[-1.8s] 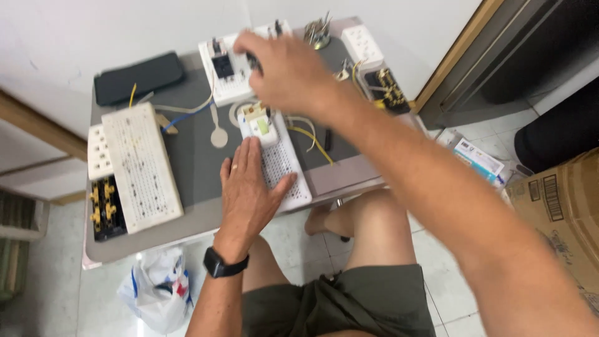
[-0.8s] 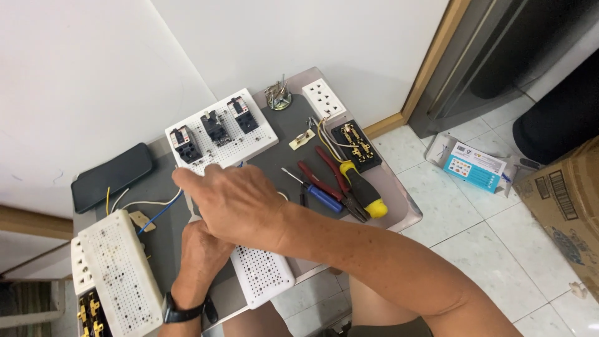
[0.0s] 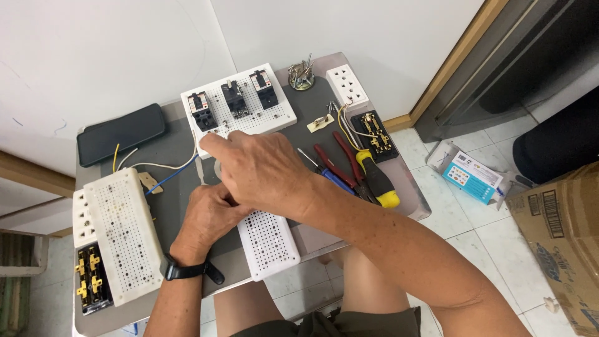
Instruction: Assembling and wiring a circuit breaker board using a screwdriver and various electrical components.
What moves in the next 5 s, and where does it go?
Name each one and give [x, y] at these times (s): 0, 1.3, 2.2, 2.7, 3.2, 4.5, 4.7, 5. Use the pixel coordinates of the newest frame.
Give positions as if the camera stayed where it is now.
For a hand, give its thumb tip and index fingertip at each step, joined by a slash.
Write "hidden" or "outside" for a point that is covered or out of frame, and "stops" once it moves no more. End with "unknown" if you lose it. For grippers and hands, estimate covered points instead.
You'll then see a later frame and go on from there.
left hand: [255, 200]/[237, 209] [254, 206]/[240, 179] stops
right hand: [229, 157]/[216, 152] [231, 160]/[203, 149] [225, 152]/[222, 149] [230, 158]/[218, 146] [230, 161]/[213, 150] [224, 154]/[215, 149] [230, 158]/[210, 146] [231, 162]/[192, 151]

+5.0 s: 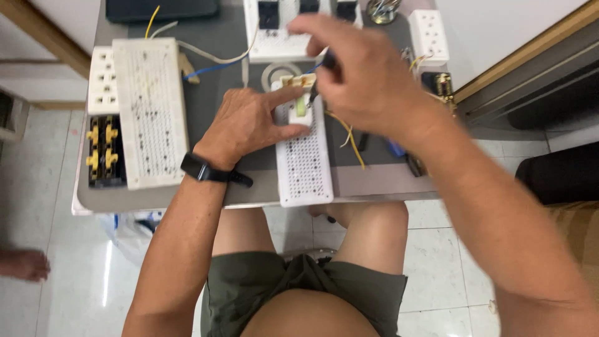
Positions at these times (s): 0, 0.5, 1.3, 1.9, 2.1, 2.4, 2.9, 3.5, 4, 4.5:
left hand: [305, 132]/[300, 92] [306, 132]/[302, 94] [300, 132]/[274, 126] [306, 132]/[289, 112] [304, 132]/[298, 94] stops
right hand: [324, 65]/[290, 33] [320, 61]/[322, 25] [331, 58]/[319, 49] [317, 64]/[303, 23] [332, 63]/[311, 34] [312, 59]/[321, 35] [329, 70]/[312, 39] [328, 70]/[307, 32] [321, 59]/[312, 46] [328, 66]/[311, 43]

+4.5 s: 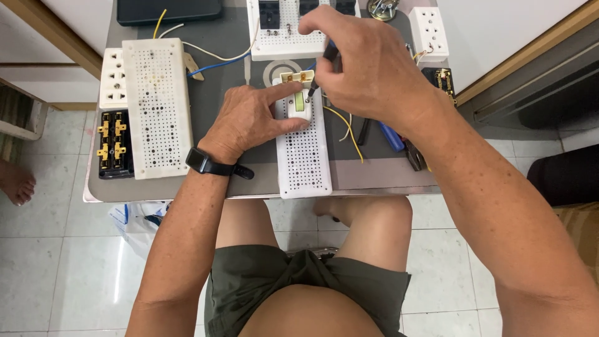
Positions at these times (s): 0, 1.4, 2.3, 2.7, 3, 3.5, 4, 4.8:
left hand: [304, 124]/[299, 86] [306, 127]/[289, 111] [298, 108]/[275, 125] [297, 101]/[276, 127] [289, 97]/[274, 117] [291, 99]/[281, 121] [281, 102]/[287, 117] [307, 98]/[287, 114]
right hand: [326, 57]/[309, 34] [307, 61]/[295, 32] [316, 58]/[302, 25] [330, 51]/[319, 44] [331, 55]/[313, 36] [322, 45]/[308, 36] [322, 37]/[307, 29] [351, 51]/[334, 3]

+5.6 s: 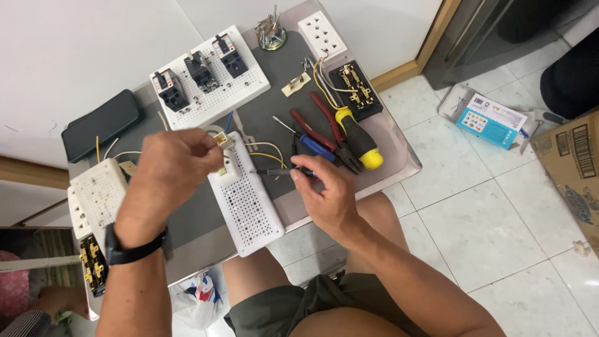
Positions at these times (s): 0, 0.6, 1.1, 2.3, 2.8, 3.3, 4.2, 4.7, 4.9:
blue and black screwdriver: [285, 172] [291, 170] [294, 165] [169, 162] [162, 167] [180, 154] [172, 150] stops
left hand: [220, 151]/[222, 156] [311, 77]/[316, 90] [282, 66]/[275, 78] [231, 183]/[203, 155] [228, 182]/[204, 157] [228, 183]/[202, 157] [232, 180]/[210, 158] stops
right hand: [293, 171]/[292, 160] [300, 168]/[298, 161] [305, 166]/[300, 156] [159, 123]/[146, 128] [145, 130]/[132, 139] [144, 129]/[150, 116] [158, 140]/[147, 139] [153, 150]/[145, 149] [159, 147]/[135, 138]

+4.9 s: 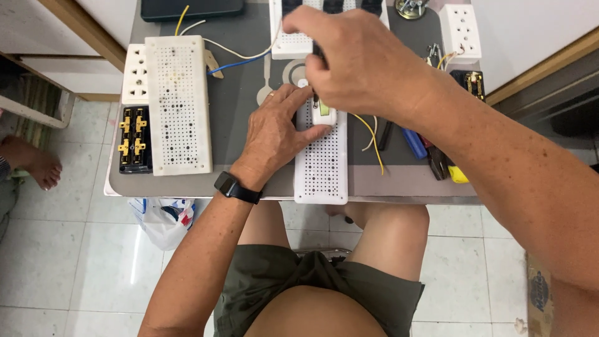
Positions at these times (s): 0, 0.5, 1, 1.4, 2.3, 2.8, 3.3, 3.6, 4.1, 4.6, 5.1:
left hand: [327, 127]/[315, 91] [327, 129]/[314, 91] [326, 129]/[311, 91] [327, 128]/[312, 89] [326, 129]/[316, 90] [325, 129]/[313, 91] [326, 128]/[316, 90] [326, 129]/[314, 90] [325, 129]/[313, 90] [325, 129]/[314, 91] [318, 129]/[307, 105]
right hand: [312, 55]/[290, 31] [313, 51]/[305, 36] [298, 54]/[306, 31] [308, 54]/[299, 28] [323, 60]/[301, 35] [313, 57]/[302, 43] [316, 60]/[291, 33] [314, 66]/[284, 40] [304, 52]/[319, 47] [312, 56]/[303, 38] [306, 61]/[291, 27]

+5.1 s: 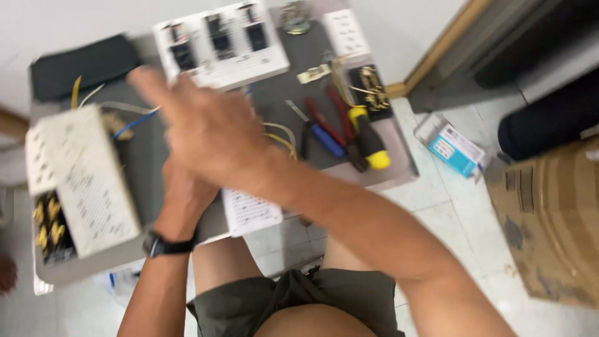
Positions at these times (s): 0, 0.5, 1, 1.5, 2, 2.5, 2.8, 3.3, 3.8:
blue and black screwdriver: [194, 108] [193, 100] [192, 92] [177, 91] [184, 126] hidden hidden hidden hidden
left hand: [236, 158]/[220, 139] [217, 157]/[207, 150] [230, 159]/[215, 156] [231, 159]/[213, 154] [240, 155]/[218, 135] [240, 160]/[221, 142] [243, 158]/[220, 136] [239, 157]/[221, 140] [242, 157]/[225, 135]
right hand: [178, 107]/[144, 85] [185, 89]/[166, 79] [165, 85]/[168, 87] [157, 95]/[151, 88] [137, 89]/[143, 107] [182, 104]/[166, 99] [185, 112]/[158, 107] [181, 107]/[153, 102] [185, 102]/[154, 99]

